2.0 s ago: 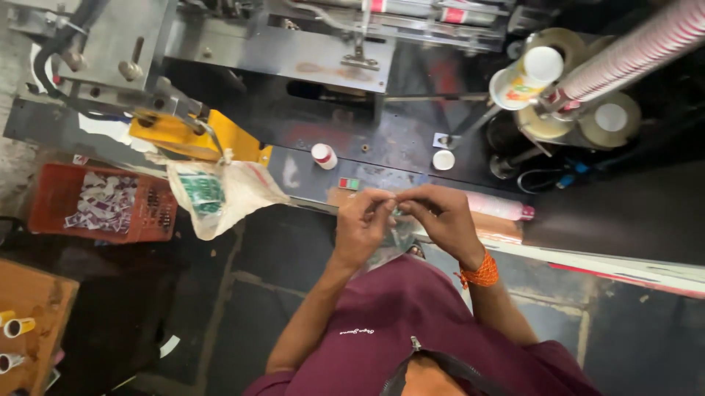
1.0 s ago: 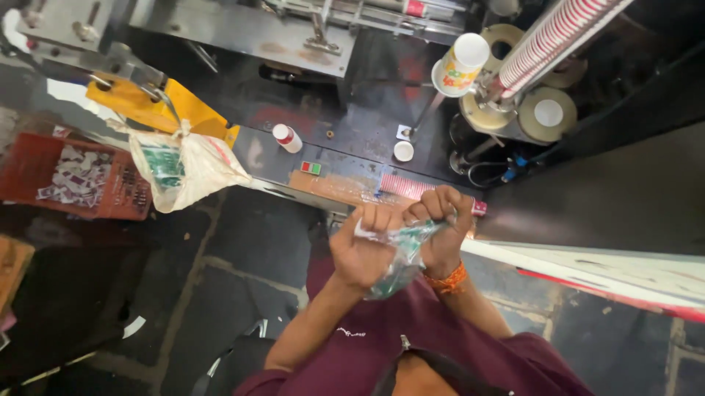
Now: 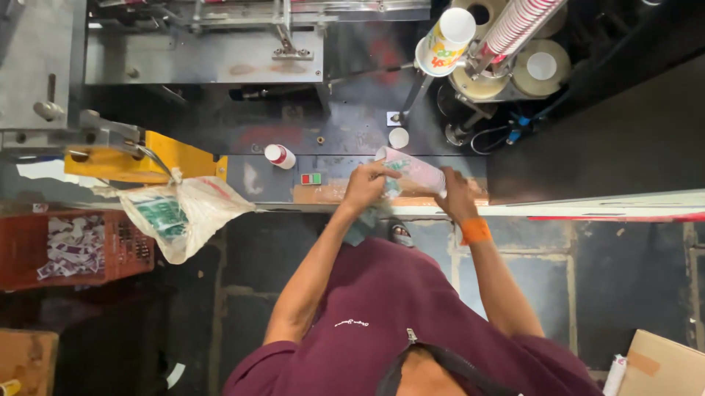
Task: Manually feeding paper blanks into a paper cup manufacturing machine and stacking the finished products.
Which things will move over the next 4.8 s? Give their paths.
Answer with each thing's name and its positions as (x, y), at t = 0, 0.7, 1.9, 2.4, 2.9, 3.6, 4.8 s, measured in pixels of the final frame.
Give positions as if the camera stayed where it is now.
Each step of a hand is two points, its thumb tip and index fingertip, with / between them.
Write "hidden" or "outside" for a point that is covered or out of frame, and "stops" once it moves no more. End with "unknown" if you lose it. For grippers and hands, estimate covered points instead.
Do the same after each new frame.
clear plastic sleeve with green print: (377, 198) (364, 208) (383, 250) (362, 235) (315, 272) (311, 249) (393, 266)
long stack of red and white paper cups: (421, 175) (422, 179) (382, 262) (351, 252) (288, 291) (294, 262) (388, 283)
left hand: (381, 179)/(395, 175) (367, 213)/(361, 166) (390, 263)/(380, 224) (360, 245)/(359, 233) (314, 275)/(313, 242) (310, 233)/(314, 239) (399, 220)/(404, 217)
right hand: (435, 197)/(439, 169) (372, 203)/(380, 166) (388, 249)/(370, 239) (352, 251)/(354, 233) (323, 251)/(321, 243) (314, 252)/(307, 241) (401, 252)/(408, 241)

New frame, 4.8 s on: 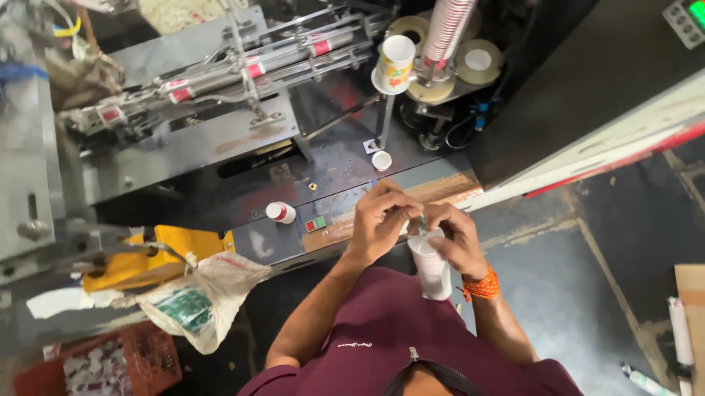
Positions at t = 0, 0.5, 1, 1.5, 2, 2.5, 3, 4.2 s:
clear plastic sleeve with green print: (427, 255) (544, 327) hidden hidden hidden hidden hidden hidden
long stack of red and white paper cups: (431, 264) (559, 342) hidden hidden hidden hidden hidden hidden
short stack of red and white paper cups: (280, 212) (280, 212) (281, 210) (287, 212) (315, 207) hidden hidden (286, 222)
long stack of red and white paper cups: (447, 26) (447, 26) (447, 26) (409, 124) (387, 180) (416, 177) (423, 174) (427, 178)
left hand: (417, 211)/(420, 206) (332, 206)/(323, 196) (293, 209)/(277, 204) (303, 218)/(285, 208) (330, 215)/(307, 200) (370, 201)/(372, 179) (378, 198)/(379, 177) (246, 269)/(238, 268)
right hand: (430, 241)/(432, 229) (486, 269)/(482, 255) (444, 35)/outside outside (406, 199)/(397, 166) (445, 176)/(432, 163) (419, 185)/(407, 171) (391, 201)/(376, 185)

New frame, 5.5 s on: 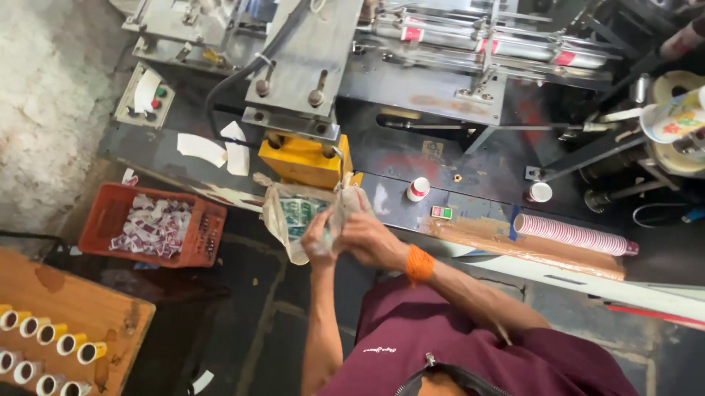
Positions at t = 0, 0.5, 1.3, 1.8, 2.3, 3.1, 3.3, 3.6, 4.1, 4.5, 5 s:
long stack of red and white paper cups: (573, 235) (573, 235) (573, 235) (573, 235) (575, 224) (551, 211) (524, 214) (513, 223) (562, 272) (565, 289) (570, 315)
clear plastic sleeve with green print: (328, 233) (439, 243) (527, 286) (515, 258) (480, 226) (529, 220) (511, 219) (508, 219) (534, 268) (549, 268) (557, 307)
left hand: (334, 222)/(324, 209) (378, 206)/(387, 205) (578, 254)/(570, 266) (537, 242)/(539, 240) (488, 206)/(488, 205) (556, 184)/(552, 182) (517, 195)/(512, 192) (485, 206)/(480, 204) (582, 296)/(591, 260) (621, 277)/(620, 269) (623, 280)/(615, 330)
right hand: (349, 243)/(342, 242) (476, 230)/(475, 218) (639, 279)/(611, 279) (592, 251)/(581, 258) (613, 241)/(620, 220) (583, 200)/(580, 207) (550, 199)/(546, 205) (529, 199)/(528, 204) (603, 242)/(604, 242) (579, 281)/(581, 269) (659, 316)/(674, 300)

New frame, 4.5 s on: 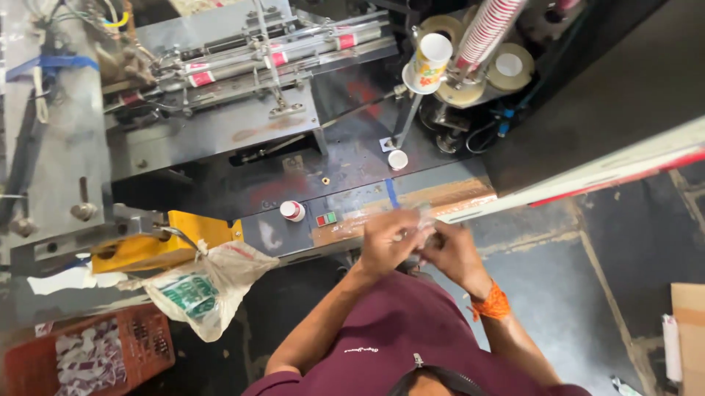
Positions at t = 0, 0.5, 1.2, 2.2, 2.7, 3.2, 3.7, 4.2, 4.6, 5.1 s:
short stack of red and white paper cups: (292, 210) (292, 210) (292, 210) (292, 210) (292, 210) (293, 212) (295, 213) (336, 204) hidden hidden
long stack of red and white paper cups: (414, 255) (419, 279) hidden hidden (441, 267) (609, 351) hidden hidden hidden hidden
clear plastic sleeve with green print: (422, 229) (432, 264) (409, 260) (438, 212) (439, 264) (609, 351) hidden hidden hidden hidden
long stack of red and white paper cups: (490, 31) (490, 31) (490, 31) (490, 31) (490, 31) (490, 31) outside (490, 56) (417, 199) (442, 186)
left hand: (427, 234)/(425, 226) (406, 249)/(424, 292) (407, 269)/(402, 262) (426, 220)/(432, 195) (399, 196)/(401, 193) (304, 213)/(266, 203) (305, 211)/(286, 205) (349, 209)/(327, 196) (386, 211)/(385, 189) (405, 201)/(403, 195)
right hand: (420, 243)/(419, 230) (443, 266)/(445, 248) (419, 259)/(408, 249) (441, 203)/(443, 196) (413, 245)/(415, 220) (482, 197)/(491, 191) (484, 27)/outside (461, 137)/(450, 102) (446, 197)/(432, 183) (464, 185)/(449, 174)

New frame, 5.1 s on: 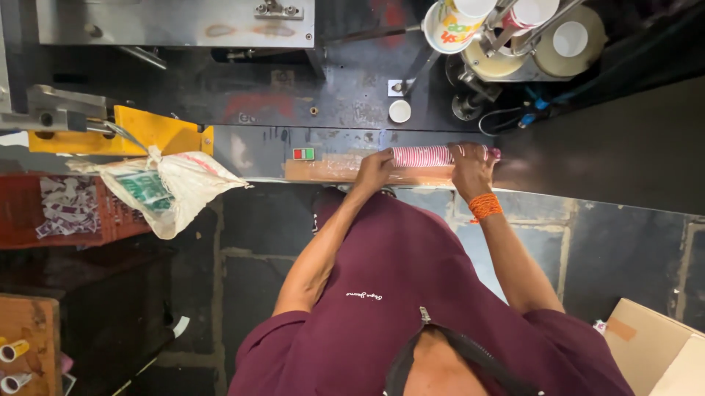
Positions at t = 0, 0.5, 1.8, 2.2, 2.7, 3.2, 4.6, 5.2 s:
stack of curved white paper blanks: hidden hidden outside outside (7, 126) (26, 126) (8, 150) outside
stack of curved white paper blanks: (17, 140) (17, 140) (17, 140) (17, 140) (17, 140) (8, 141) outside outside
left hand: (392, 160)/(392, 153) (388, 162)/(385, 150) (218, 303)/(224, 303) (126, 291)/(138, 288) outside (4, 153)/(2, 127) outside/(16, 136) outside
right hand: (459, 165)/(449, 147) (414, 177)/(416, 156) (111, 272)/(112, 265) (10, 184)/(10, 176) (17, 137)/(17, 120) (7, 154)/outside (26, 168)/(15, 132) outside

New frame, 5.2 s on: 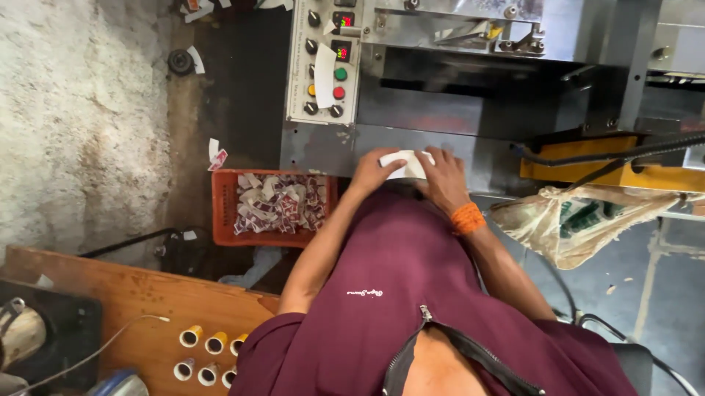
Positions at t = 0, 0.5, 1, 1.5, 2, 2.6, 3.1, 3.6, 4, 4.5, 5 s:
stack of curved white paper blanks: (405, 164) (414, 160) (425, 110) (436, 4) (422, 89) (413, 122) stops
stack of curved white paper blanks: (403, 171) (413, 167) (416, 166) (416, 166) (416, 166) (416, 166) (416, 166) (416, 166) (416, 166) (416, 166) (414, 160)
thin bunch of curved white paper blanks: hidden hidden hidden hidden hidden hidden (417, 155) outside (438, 26) (415, 115) (412, 115)
left hand: (402, 162)/(396, 151) (393, 168)/(402, 145) (409, 123)/(412, 84) (402, 14)/outside (411, 97)/(415, 80) (403, 152)/(405, 133) (395, 169)/(404, 143) (404, 6)/outside (407, 35)/(412, 21) (405, 120)/(404, 107) (395, 170)/(403, 147)
right hand: (418, 182)/(416, 150) (420, 175)/(425, 149) (438, 122)/(441, 85) (450, 23)/outside (446, 102)/(448, 75) (428, 150)/(439, 133) (423, 174)/(428, 150) (451, 22)/outside (458, 37)/(460, 28) (423, 115)/(428, 102) (424, 178)/(426, 151)

